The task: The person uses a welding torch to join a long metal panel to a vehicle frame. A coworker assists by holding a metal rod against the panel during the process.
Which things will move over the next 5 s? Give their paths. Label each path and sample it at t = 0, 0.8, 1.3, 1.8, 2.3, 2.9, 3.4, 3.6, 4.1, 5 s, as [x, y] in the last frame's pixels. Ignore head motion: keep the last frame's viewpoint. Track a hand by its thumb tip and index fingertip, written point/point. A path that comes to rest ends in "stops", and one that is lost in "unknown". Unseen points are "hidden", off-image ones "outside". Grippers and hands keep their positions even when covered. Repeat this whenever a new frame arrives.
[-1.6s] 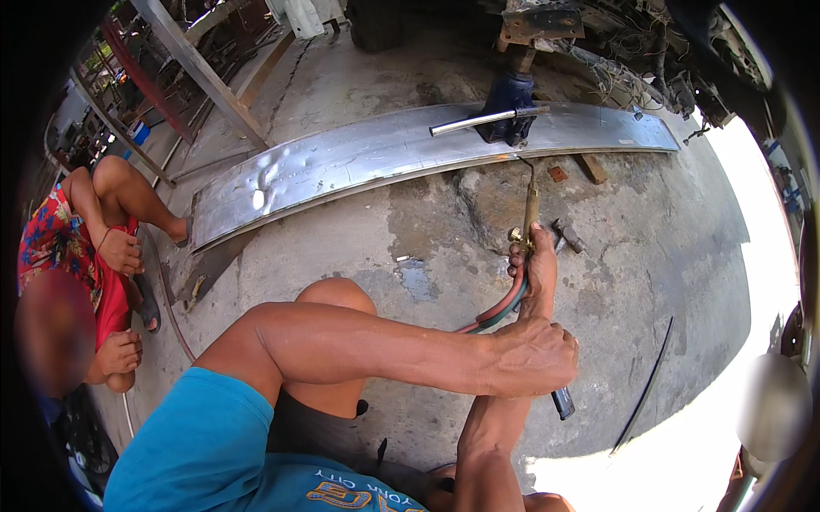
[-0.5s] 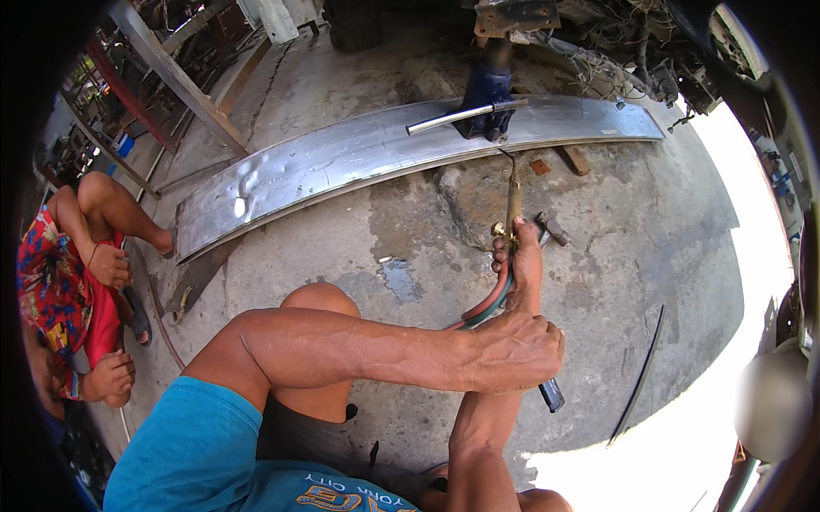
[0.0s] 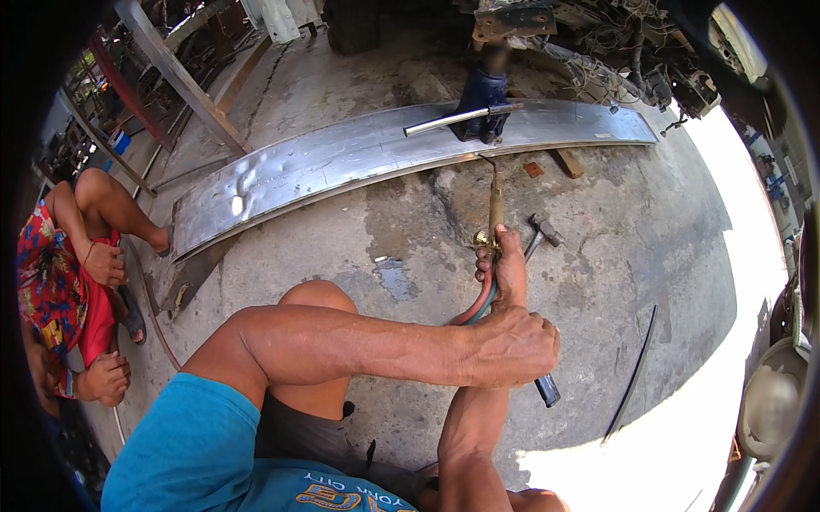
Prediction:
brass welding torch with hoses: [495, 220] [512, 212] [518, 214] [512, 215] [516, 218] [513, 203] [520, 207] [521, 208] [503, 207] [496, 202]
dark blue lighter: [546, 388] [510, 382] [506, 383] [509, 381] [496, 388] [485, 468] [549, 489] [546, 504] [514, 509] [404, 452]
left hand: [520, 352]/[545, 328] [495, 352]/[534, 330] [494, 351]/[536, 333] [496, 350]/[539, 332] [498, 362]/[522, 339] [481, 434]/[524, 399] [531, 452]/[578, 408] [528, 460]/[569, 415] [513, 469]/[560, 440] [411, 394]/[454, 374]
right hand: [500, 225]/[497, 232] [510, 213]/[503, 218] [512, 211]/[504, 213] [505, 216]/[499, 220] [509, 218]/[501, 222] [495, 206]/[499, 203] [501, 212]/[501, 208] [504, 214]/[503, 208] [483, 217]/[491, 210] [477, 211]/[482, 213]

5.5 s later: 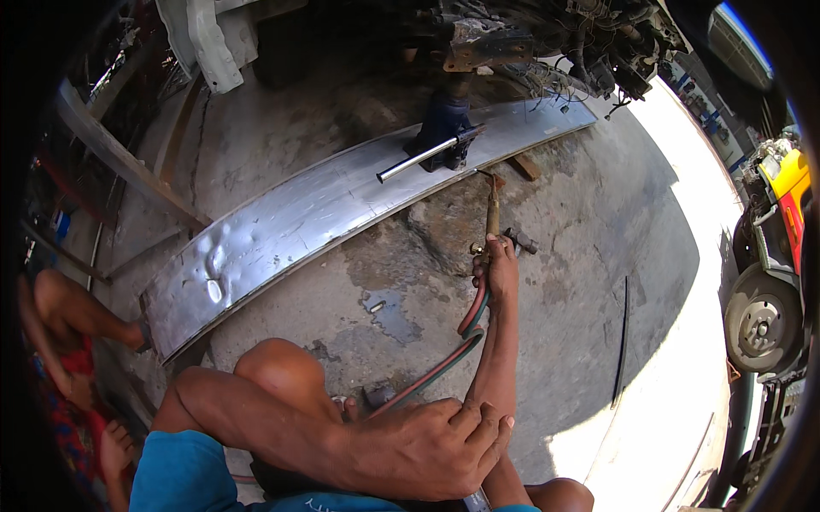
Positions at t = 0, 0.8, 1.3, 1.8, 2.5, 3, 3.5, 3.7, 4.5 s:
brass welding torch with hoses: [492, 227] [492, 227] [478, 235] [467, 245] [471, 248] [480, 247] [480, 255] [483, 251] [478, 257]
dark blue lighter: [475, 502] outside [491, 485] [492, 430] [476, 413] [477, 412] [477, 406] [471, 395] [468, 376]
left hand: [474, 451]/[501, 419] [469, 466]/[498, 430] [470, 437]/[491, 403] [465, 399]/[486, 368] [452, 384]/[480, 358] [458, 382]/[483, 357] [457, 381]/[488, 353] [460, 373]/[488, 348] [456, 360]/[487, 334]
right hand: [491, 234]/[488, 242] [504, 232]/[495, 239] [492, 243]/[484, 251] [475, 255]/[470, 260] [472, 258]/[467, 262] [483, 256]/[477, 261] [483, 263]/[476, 267] [484, 256]/[478, 262] [474, 262]/[468, 266]

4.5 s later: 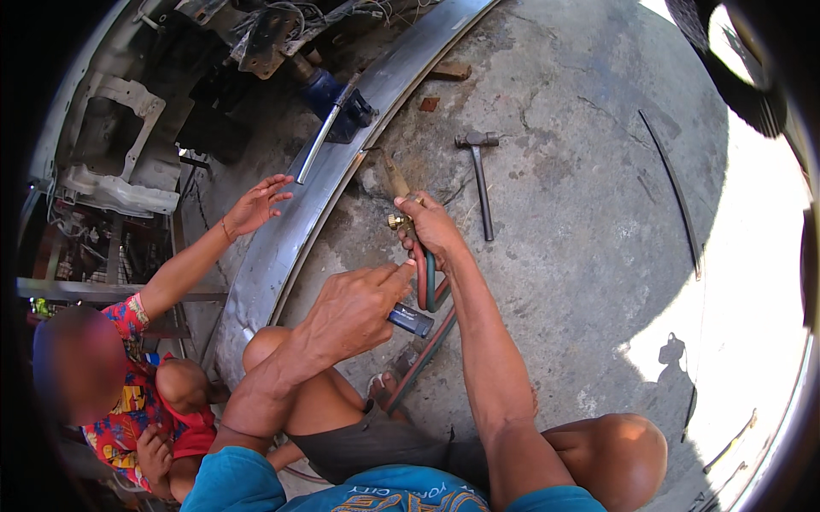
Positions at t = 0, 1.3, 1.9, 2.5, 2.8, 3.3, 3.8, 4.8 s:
brass welding torch with hoses: [401, 191] [401, 186] [407, 173] [409, 168] [406, 165] [399, 173] [402, 164] [410, 152]
right hand: [397, 198]/[400, 204] [392, 198]/[397, 203] [398, 186]/[402, 193] [399, 180]/[402, 185] [392, 186]/[401, 186] [387, 200]/[401, 188] [389, 189]/[402, 182] [397, 174]/[407, 170]

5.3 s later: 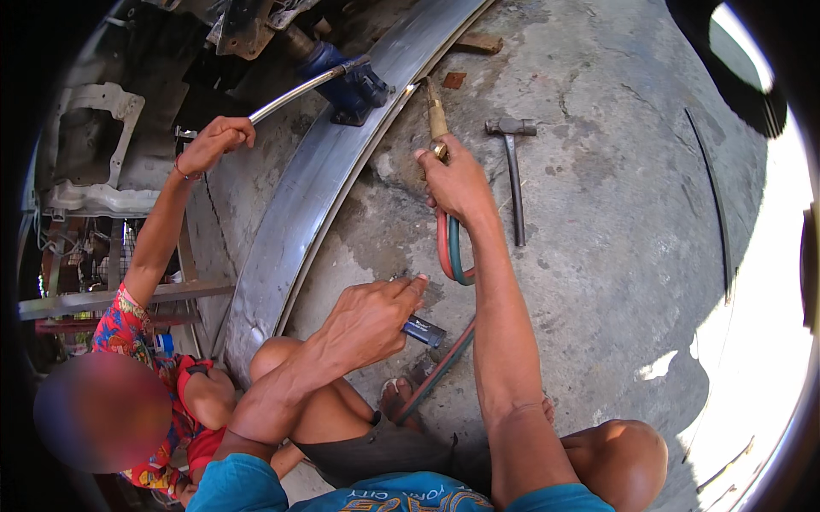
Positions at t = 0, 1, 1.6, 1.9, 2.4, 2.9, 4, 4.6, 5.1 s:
brass welding torch with hoses: [438, 129] [438, 129] [438, 126] [436, 131] [438, 129] [439, 125] [441, 136] [447, 134] [457, 131]
dark blue lighter: [423, 332] [427, 330] [427, 327] [423, 318] [433, 303] [418, 306] [429, 311] [436, 300] [451, 278]
left hand: [405, 318]/[422, 280] [408, 315]/[420, 278] [400, 314]/[413, 284] [389, 315]/[393, 300] [402, 303]/[397, 302] [383, 308]/[383, 304] [396, 313]/[396, 309] [405, 304]/[402, 300] [423, 290]/[422, 281]
right hand: [420, 153]/[436, 141] [424, 151]/[432, 148] [421, 146]/[427, 144] [425, 147]/[430, 149] [435, 137]/[442, 147] [435, 133]/[443, 142] [439, 143]/[443, 151] [449, 141]/[453, 149] [471, 133]/[472, 146]

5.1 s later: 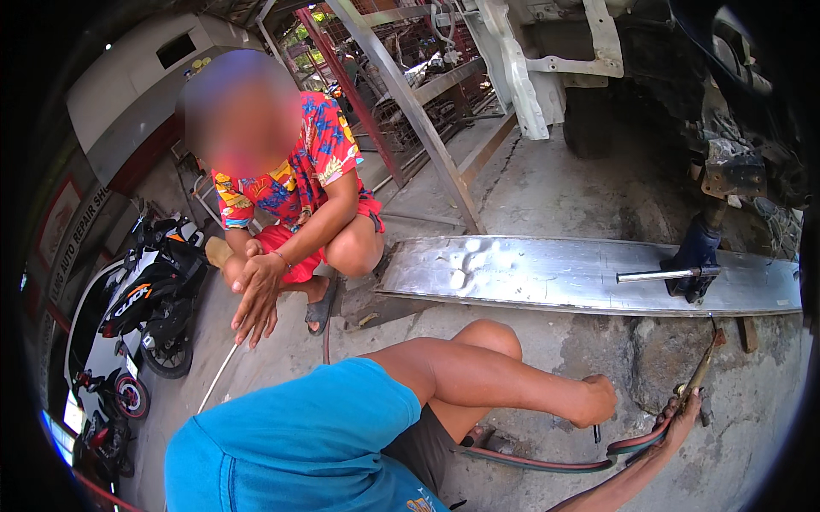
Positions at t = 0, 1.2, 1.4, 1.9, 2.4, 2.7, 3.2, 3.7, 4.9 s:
brass welding torch with hoses: [697, 376] [698, 369] [700, 368] [704, 369] [703, 369] [699, 369] [689, 372] [684, 374] [655, 382]
dark blue lighter: [596, 433] [590, 424] [585, 421] [582, 419] [581, 421] [580, 415] [581, 414] [584, 408] [597, 457]
left hand: [578, 417]/[583, 411] [579, 405]/[580, 401] [573, 403]/[574, 398] [572, 401]/[571, 398] [571, 400]/[571, 396] [570, 395]/[569, 390] [570, 395]/[570, 389] [572, 386]/[571, 383] [579, 432]/[575, 426]
right hand: [700, 388]/[690, 392] [697, 374]/[690, 380] [695, 371]/[687, 377] [696, 371]/[691, 372] [698, 367]/[692, 369] [692, 369]/[686, 370] [678, 372]/[674, 373] [672, 376]/[669, 379] [647, 390]/[644, 392]

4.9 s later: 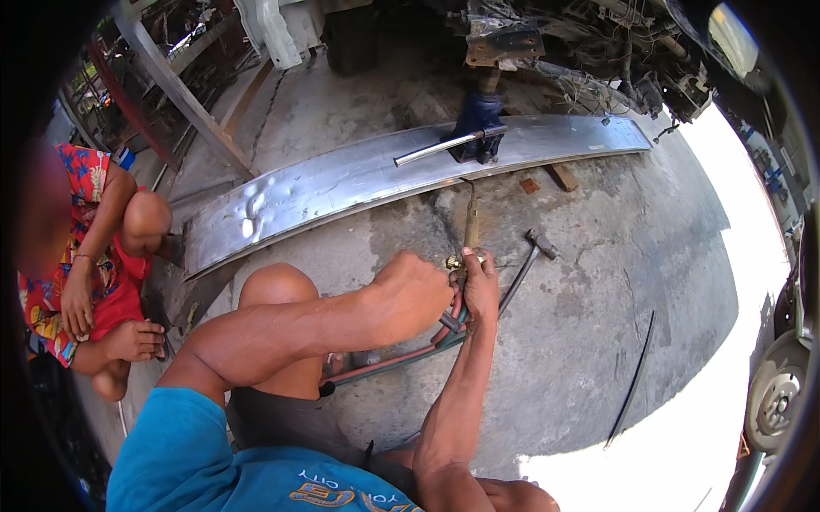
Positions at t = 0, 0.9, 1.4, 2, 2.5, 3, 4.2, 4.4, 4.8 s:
brass welding torch with hoses: [471, 238] [479, 241] [470, 190] [499, 176] [431, 73] [446, 104] [449, 116] [445, 118] [432, 102]
dark blue lighter: [450, 323] [649, 381] [503, 186] [491, 160] [412, 99] [425, 108] [677, 182] [539, 97] hidden
left hand: [416, 309]/[410, 305] [604, 359]/[599, 351] [477, 204]/[477, 205] [471, 185]/[469, 194] [405, 119]/[406, 122] [414, 132]/[419, 137] [609, 164]/[604, 107] [505, 115]/[499, 93] [419, 112]/[419, 116]
right hand: [467, 248]/[466, 251] [485, 251]/[483, 262] [491, 253]/[490, 260] [476, 228]/[503, 237] [436, 78]/[452, 81] [449, 120]/[458, 111] [450, 132]/[461, 121] [445, 131]/[457, 126] [440, 109]/[456, 113]

